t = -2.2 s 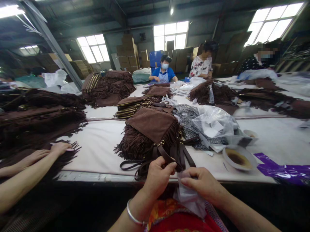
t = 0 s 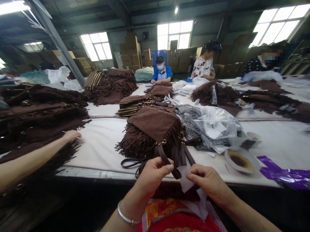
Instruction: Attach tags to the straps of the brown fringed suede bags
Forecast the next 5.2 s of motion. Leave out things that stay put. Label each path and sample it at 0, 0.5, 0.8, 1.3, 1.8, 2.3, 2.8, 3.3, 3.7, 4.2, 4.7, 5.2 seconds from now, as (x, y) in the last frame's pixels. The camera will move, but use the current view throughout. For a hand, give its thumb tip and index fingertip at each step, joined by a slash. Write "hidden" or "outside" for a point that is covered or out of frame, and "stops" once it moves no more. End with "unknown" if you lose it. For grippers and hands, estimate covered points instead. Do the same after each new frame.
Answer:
brown wrist strap with gold clasp: (169, 164) (171, 162) (171, 167) (170, 169) (159, 168) (171, 168) (167, 171) (169, 174) (173, 171) (156, 177) (159, 174) (161, 172)
translucent plastic sleeve: (186, 180) (185, 183) (182, 188) (174, 180) (157, 175) (172, 173) (167, 176) (169, 177) (173, 169) (157, 173) (159, 170) (162, 167)
bunch of translucent plastic sleeves: (200, 205) (198, 205) (195, 207) (187, 185) (181, 176) (182, 172) (179, 177) (178, 172) (185, 178) (183, 173) (178, 177) (183, 173)
left hand: (175, 168)/(175, 165) (178, 166)/(177, 166) (174, 173)/(175, 180) (164, 164)/(167, 168) (159, 147)/(162, 150) (165, 152)/(165, 151) (164, 151)/(165, 153) (161, 150)/(162, 156) (167, 152)/(167, 158) (156, 156)/(160, 166) (163, 160)/(165, 169) (159, 155)/(166, 169)
right hand: (186, 175)/(189, 182) (184, 176)/(185, 180) (175, 175)/(177, 181) (170, 159)/(168, 142) (165, 149)/(163, 147) (167, 145)/(167, 147) (164, 151)/(168, 154) (165, 148)/(166, 152) (165, 141)/(166, 144) (173, 141)/(172, 137) (165, 146)/(163, 144) (165, 147)/(167, 148)

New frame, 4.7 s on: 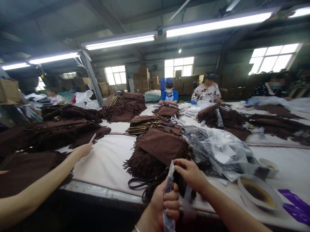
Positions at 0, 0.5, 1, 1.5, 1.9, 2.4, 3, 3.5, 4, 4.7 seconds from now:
brown wrist strap with gold clasp: (169, 193) (170, 193) (167, 191) (167, 191) (169, 192) (175, 184) (174, 194) (176, 200) (174, 199) (181, 203)
translucent plastic sleeve: (169, 189) (171, 188) (167, 185) (167, 185) (170, 186) (174, 178) (174, 187) (175, 196) (174, 192) (180, 197)
bunch of translucent plastic sleeves: (188, 200) (193, 195) (193, 190) (194, 205) (191, 197) (194, 200) (197, 205) (189, 204) (190, 205) outside
left hand: (172, 179)/(174, 189) (168, 175)/(175, 191) (166, 178)/(172, 191) (166, 178)/(172, 190) (170, 177)/(176, 189) (176, 191)/(181, 194) (175, 182)/(181, 190) (175, 183)/(180, 189) (177, 187)/(181, 195) (180, 178)/(179, 177)
right hand: (174, 165)/(172, 163) (174, 166)/(176, 167) (184, 161)/(185, 164) (174, 169)/(173, 169) (178, 168)/(178, 171) (177, 169)/(175, 162) (179, 162)/(182, 169) (170, 171)/(177, 179) (172, 169)/(178, 179) (185, 217)/outside

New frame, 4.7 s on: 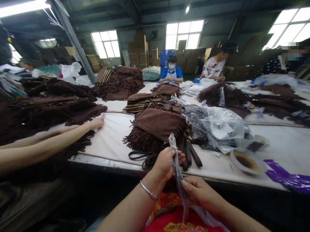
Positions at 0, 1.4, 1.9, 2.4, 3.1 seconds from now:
brown wrist strap with gold clasp: (178, 171) (180, 162) (179, 169) (179, 177) (165, 173)
translucent plastic sleeve: (177, 166) (177, 156) (176, 164) (177, 174) (164, 161)
bunch of translucent plastic sleeves: (201, 213) hidden hidden (190, 203) (192, 190)
left hand: (178, 151)/(177, 150) (169, 141)/(167, 148) (173, 144)/(175, 150) (166, 136)/(165, 141) (165, 155)/(167, 162)
right hand: (182, 181)/(186, 193) (179, 162)/(185, 171) (177, 169)/(180, 178) (174, 171)/(179, 179) (173, 161)/(175, 170)

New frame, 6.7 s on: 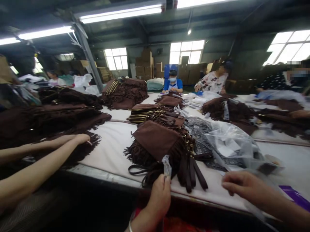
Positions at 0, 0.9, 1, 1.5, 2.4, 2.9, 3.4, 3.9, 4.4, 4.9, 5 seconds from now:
brown wrist strap with gold clasp: (167, 175) (160, 180) (160, 180) (160, 185) (160, 196) (159, 196) (158, 203) (152, 194) (156, 189) (156, 194) (156, 194)
translucent plastic sleeve: (167, 168) (161, 171) (161, 171) (162, 175) (161, 181) (161, 181) (161, 188) (154, 189) (158, 187) (159, 191) (159, 191)
bunch of translucent plastic sleeves: (257, 213) (178, 207) (178, 207) (182, 212) (178, 211) (179, 213) (174, 212) (175, 210) (172, 205) (186, 204) (187, 204)
left hand: (168, 177)/(169, 186) (156, 187)/(156, 175) (156, 188)/(157, 179) (158, 182)/(161, 182) (160, 185)/(161, 188) (160, 186)/(161, 188) (161, 190)/(163, 194) (157, 190)/(157, 190) (154, 196)/(160, 192) (155, 199)/(162, 193) (155, 199)/(162, 193)
right hand: (224, 186)/(230, 192) (158, 177)/(165, 185) (159, 178)/(165, 185) (166, 185)/(165, 185) (168, 185)/(169, 187) (166, 184)/(167, 186) (162, 188)/(164, 188) (163, 186)/(154, 186) (158, 181)/(155, 180) (160, 181)/(160, 185) (160, 179)/(160, 184)

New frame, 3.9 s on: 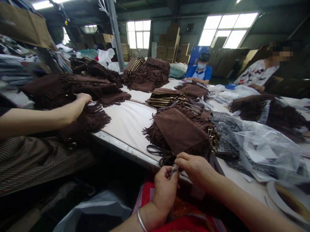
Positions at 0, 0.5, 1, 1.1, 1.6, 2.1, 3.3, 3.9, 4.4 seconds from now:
brown wrist strap with gold clasp: (172, 172) (176, 169) (175, 173) (175, 173) (174, 174) (173, 174) (168, 185) (170, 181) (183, 180)
translucent plastic sleeve: (175, 169) (178, 168) (178, 172) (178, 171) (177, 172) (176, 172) (174, 176) (181, 170) (191, 165)
bunch of translucent plastic sleeves: (197, 192) (194, 187) (210, 191) (211, 191) (213, 192) (206, 186) (194, 191) (195, 194) (228, 217)
left hand: (178, 171)/(178, 170) (175, 175)/(181, 172) (175, 177)/(182, 174) (175, 177)/(182, 174) (175, 177)/(179, 176) (173, 174)/(178, 175) (177, 173)/(178, 181) (178, 173)/(177, 178) (188, 169)/(185, 178)
right hand: (185, 169)/(175, 166) (181, 163)/(177, 162) (182, 164)/(181, 167) (182, 162)/(181, 166) (184, 166)/(179, 172) (184, 167)/(180, 170) (180, 172)/(181, 177) (194, 186)/(188, 185) (212, 182)/(208, 186)

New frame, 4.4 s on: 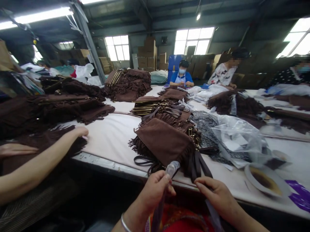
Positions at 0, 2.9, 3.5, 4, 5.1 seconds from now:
brown wrist strap with gold clasp: (163, 190) (218, 160) stops
translucent plastic sleeve: (170, 171) (209, 153) stops
bunch of translucent plastic sleeves: (214, 215) (204, 198) (206, 199) (203, 200) (197, 190)
brown wrist strap with gold clasp: hidden (186, 180) (173, 176) (185, 180) (181, 181)
left hand: (171, 176)/(170, 185) (107, 137)/(103, 148) (180, 180)/(178, 186) (206, 189)/(197, 184) (194, 195)/(193, 192)
right hand: (196, 182)/(194, 187) (194, 167)/(188, 165) (196, 166)/(189, 159) (204, 169)/(191, 162) (202, 177)/(205, 183)

